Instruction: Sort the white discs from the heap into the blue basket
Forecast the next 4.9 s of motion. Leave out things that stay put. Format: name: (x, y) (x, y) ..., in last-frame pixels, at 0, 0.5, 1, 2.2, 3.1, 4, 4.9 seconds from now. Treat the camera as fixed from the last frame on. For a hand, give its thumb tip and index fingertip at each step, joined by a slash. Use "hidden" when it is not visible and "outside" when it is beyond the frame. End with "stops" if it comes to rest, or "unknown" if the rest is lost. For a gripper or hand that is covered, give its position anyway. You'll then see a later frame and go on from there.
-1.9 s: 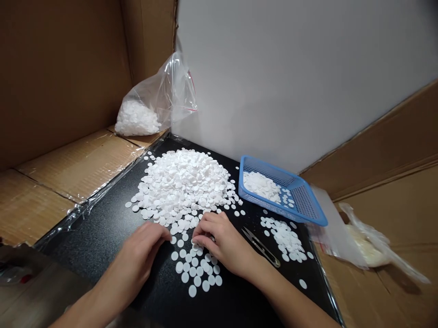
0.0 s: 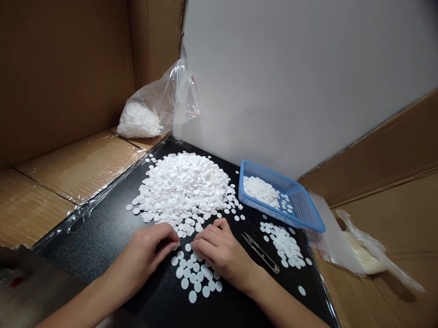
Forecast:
left hand: (176, 239)/(176, 249) (170, 230)/(172, 240) (174, 235)/(173, 245) (179, 230)/(179, 238) (184, 225)/(186, 235) (177, 227)/(180, 233) (187, 230)/(187, 237)
right hand: (197, 240)/(192, 249) (195, 228)/(193, 229) (194, 241)/(195, 244) (191, 229)/(196, 230) (210, 228)/(213, 234) (207, 230)/(208, 236) (207, 223)/(202, 225)

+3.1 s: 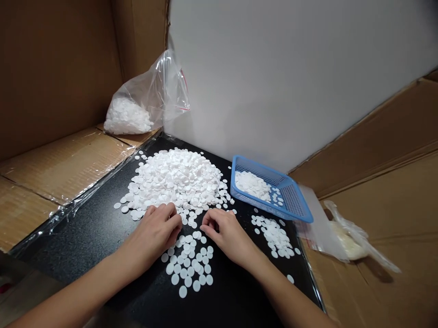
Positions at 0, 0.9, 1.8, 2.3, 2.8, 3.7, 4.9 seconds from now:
left hand: (174, 223)/(176, 232) (166, 225)/(170, 231) (177, 228)/(178, 234) (176, 230)/(177, 237) (175, 230)/(177, 236) (169, 226)/(174, 229) (174, 215)/(176, 222)
right hand: (201, 224)/(204, 231) (198, 227)/(198, 232) (197, 220)/(193, 222) (198, 219)/(196, 224) (197, 222)/(193, 222) (191, 227)/(189, 228) (185, 217)/(185, 219)

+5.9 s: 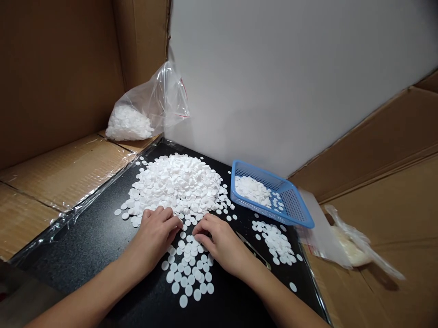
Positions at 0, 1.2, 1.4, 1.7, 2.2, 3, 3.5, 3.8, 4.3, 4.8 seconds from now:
left hand: (173, 225)/(179, 232) (185, 269)/(187, 254) (187, 271)/(187, 254) (187, 272)/(189, 254) (192, 275)/(191, 255) (189, 278)/(192, 260) (187, 256)/(183, 251) (189, 263)/(183, 260) (182, 249)/(180, 257) (183, 260)/(185, 263)
right hand: (198, 234)/(194, 239) (199, 232)/(197, 237) (199, 226)/(195, 224) (196, 221)/(194, 224) (198, 222)/(195, 223) (200, 223)/(195, 224) (200, 224)/(199, 230) (197, 220)/(194, 221) (200, 219)/(198, 224) (204, 227)/(202, 230)

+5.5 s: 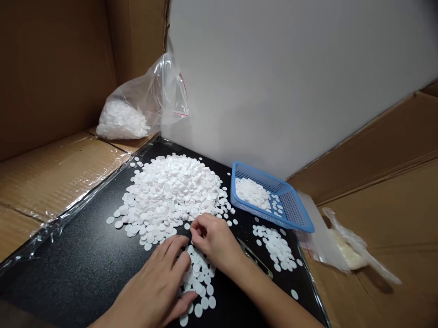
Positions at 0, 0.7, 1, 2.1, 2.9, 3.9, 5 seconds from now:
left hand: (185, 286)/(191, 266) (172, 268)/(166, 283) (162, 250)/(164, 251) (165, 256)/(166, 260) (172, 249)/(172, 257) (166, 243)/(170, 248) (159, 240)/(159, 249)
right hand: (195, 228)/(194, 235) (193, 234)/(191, 240) (187, 227)/(185, 230) (180, 234)/(178, 239) (187, 235)/(191, 243) (200, 232)/(192, 236) (193, 225)/(191, 231)

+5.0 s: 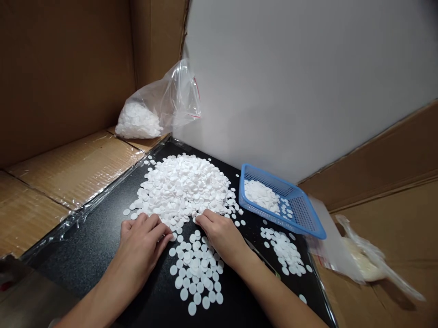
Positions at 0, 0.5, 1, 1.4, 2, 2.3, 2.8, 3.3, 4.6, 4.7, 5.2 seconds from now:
left hand: (170, 232)/(169, 240) (180, 248)/(185, 243) (189, 269)/(192, 248) (188, 268)/(197, 248) (188, 263)/(195, 251) (175, 247)/(181, 244) (173, 234)/(182, 229) (168, 238)/(174, 240) (168, 226)/(170, 233) (169, 225)/(170, 232) (172, 238)/(174, 247)
right hand: (201, 221)/(199, 226) (205, 218)/(204, 225) (203, 225)/(200, 230) (205, 227)/(196, 228) (198, 233)/(194, 233) (190, 235)/(191, 239) (194, 236)/(192, 238) (183, 232)/(179, 230) (196, 223)/(191, 225) (192, 225)/(186, 227) (186, 233)/(186, 235)

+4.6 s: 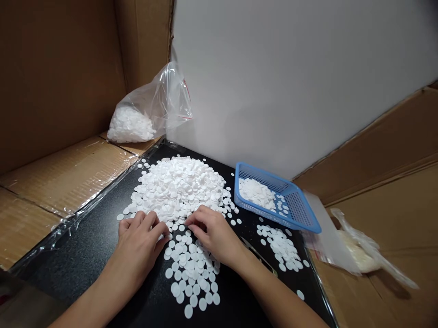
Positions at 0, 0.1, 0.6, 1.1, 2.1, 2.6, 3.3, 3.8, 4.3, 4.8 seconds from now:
white disc: hidden hidden hidden hidden (161, 225) (161, 221) (197, 231) (199, 230) (200, 234) hidden
left hand: (163, 230)/(165, 237) (163, 229)/(165, 236) (166, 242)/(169, 251) (166, 232)/(174, 236) (163, 223)/(160, 230) (166, 218)/(159, 219) (210, 226)/(201, 226) (206, 222)/(205, 218) (206, 234)/(207, 221) (190, 234)/(209, 227)
right hand: (191, 225)/(186, 228) (187, 228)/(181, 230) (181, 236)/(181, 239) (180, 243)/(179, 238) (183, 241)/(182, 243) (184, 228)/(179, 231) (199, 229)/(201, 232) (201, 223)/(200, 227) (204, 228)/(198, 230) (206, 245)/(202, 249)

